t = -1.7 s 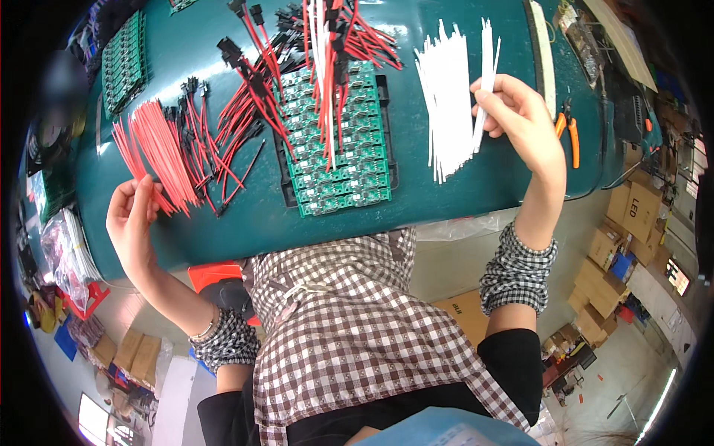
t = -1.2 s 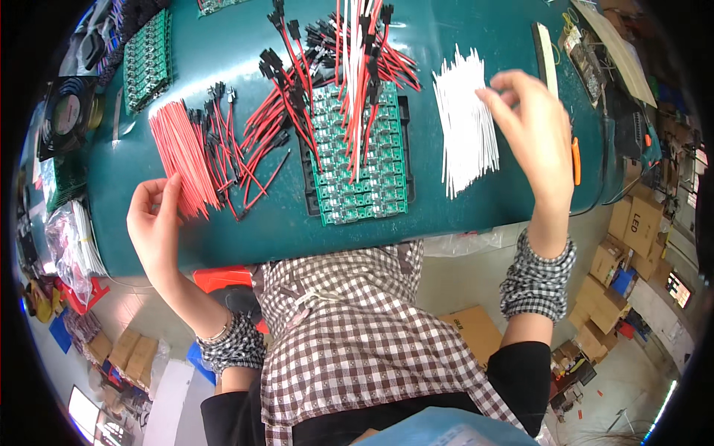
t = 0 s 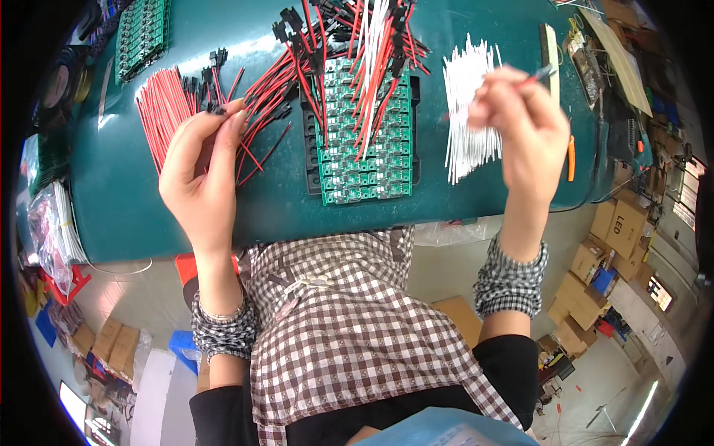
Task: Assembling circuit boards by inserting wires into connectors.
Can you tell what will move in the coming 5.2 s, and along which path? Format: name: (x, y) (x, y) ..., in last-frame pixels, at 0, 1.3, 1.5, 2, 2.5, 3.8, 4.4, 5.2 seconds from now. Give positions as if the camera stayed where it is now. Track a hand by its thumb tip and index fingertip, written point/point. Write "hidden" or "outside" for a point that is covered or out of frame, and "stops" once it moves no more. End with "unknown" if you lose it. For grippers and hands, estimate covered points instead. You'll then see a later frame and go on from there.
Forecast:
red and black wire with plug: (223, 109) (276, 160) (277, 160) (276, 160) (271, 163) (277, 156) (282, 163) (288, 165)
red and black wire with plug: (513, 87) (435, 139) (437, 148) (419, 158) (416, 125) stops
left hand: (234, 123)/(231, 116) (308, 167)/(299, 171) (309, 165)/(300, 167) (301, 167)/(301, 156) (305, 172)/(297, 169) (303, 162)/(298, 159) (305, 163)/(307, 147) (311, 165)/(312, 149)
right hand: (485, 88)/(471, 75) (401, 152)/(396, 141) (405, 155)/(401, 145) (395, 160)/(395, 151) (404, 153)/(412, 144) (410, 163)/(406, 154) (412, 161)/(406, 153) unknown

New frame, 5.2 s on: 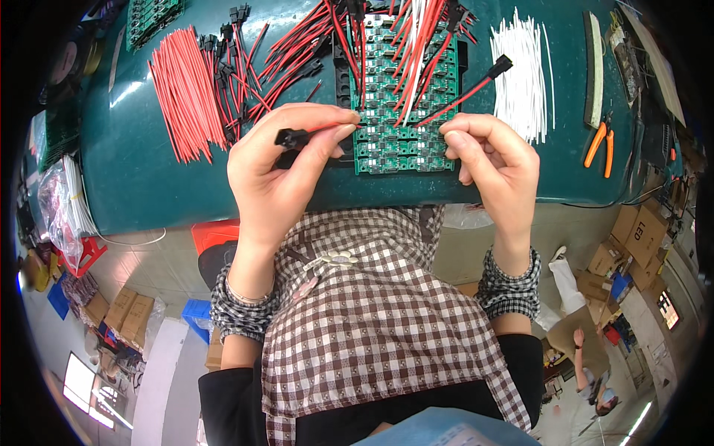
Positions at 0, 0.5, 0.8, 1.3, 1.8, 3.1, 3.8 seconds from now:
red and black wire with plug: (315, 132) (332, 72) (332, 72) (332, 72) hidden hidden hidden
bunch of red wires: hidden hidden hidden (171, 100) (131, 124) (479, 63) (394, 6)
bunch of white wires: hidden hidden hidden (530, 70) (570, 74) (515, 2) (501, 1)
left hand: (341, 132)/(343, 115) (351, 119)/(338, 118) (183, 113)/(168, 112) (176, 97)/(175, 113) (138, 137)/(141, 124) (470, 91)/(471, 75) (428, 61)/(422, 47)

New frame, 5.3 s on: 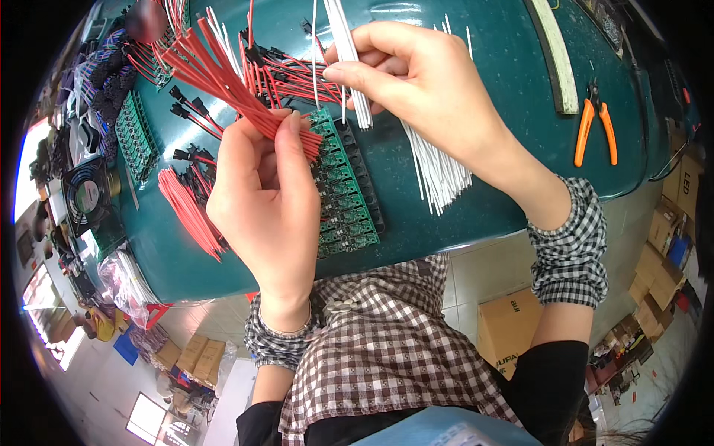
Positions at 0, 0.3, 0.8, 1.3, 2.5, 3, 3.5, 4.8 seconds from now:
bunch of red wires: (243, 98) (248, 84) (315, 84) (251, 103) (261, 99) (255, 175) (321, 197) (266, 95)
bunch of white wires: (347, 54) (343, 41) (405, 44) (369, 45) (356, 53) (365, 62) (355, 72) (362, 66)
left hand: (290, 123)/(285, 117) (287, 110)/(284, 107) (316, 134)/(303, 127) (293, 137)/(287, 133) (298, 137)/(291, 129) (321, 202)/(316, 188) (366, 218)/(360, 205) (298, 124)/(294, 126)
right hand: (334, 73)/(348, 69) (330, 62)/(345, 58) (375, 82)/(376, 78) (339, 91)/(355, 77) (347, 94)/(350, 77) (341, 71)/(351, 89) (332, 97)/(350, 109) (346, 83)/(343, 53)

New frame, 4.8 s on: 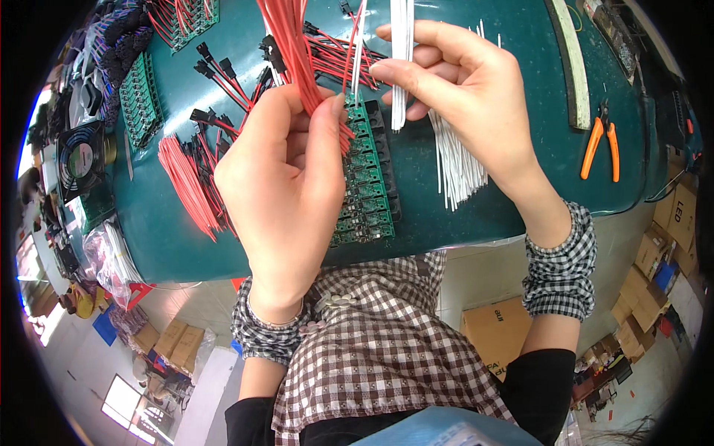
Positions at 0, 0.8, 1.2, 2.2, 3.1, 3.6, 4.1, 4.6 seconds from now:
bunch of red wires: (301, 67) (299, 60) (308, 65) (332, 77) (302, 89) (317, 77) stops
bunch of white wires: (402, 56) (406, 50) (410, 51) (458, 72) (413, 59) (401, 63) (424, 62) (447, 62)
right hand: (385, 70)/(383, 41) (390, 59)/(385, 47) (395, 61)/(390, 49) (436, 101)/(443, 95) (388, 109)/(393, 106) (386, 111)/(385, 85) (417, 85)/(409, 61) (437, 76)/(426, 56)

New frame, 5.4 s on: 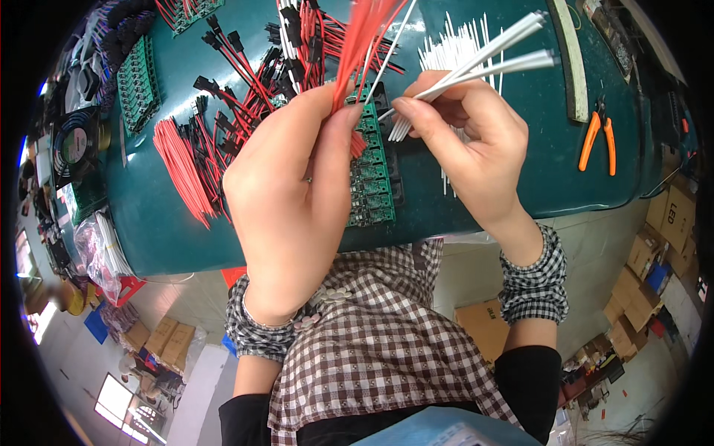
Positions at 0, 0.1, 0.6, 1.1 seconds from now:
bunch of red wires: (353, 65) (347, 75) (310, 86) (316, 82)
left hand: (341, 116)/(331, 101) (340, 123)/(331, 106) (335, 129)/(323, 123) (341, 121)/(330, 115)
right hand: (410, 104)/(416, 91) (404, 105)/(412, 93) (396, 108)/(406, 93) (404, 98)/(409, 90)

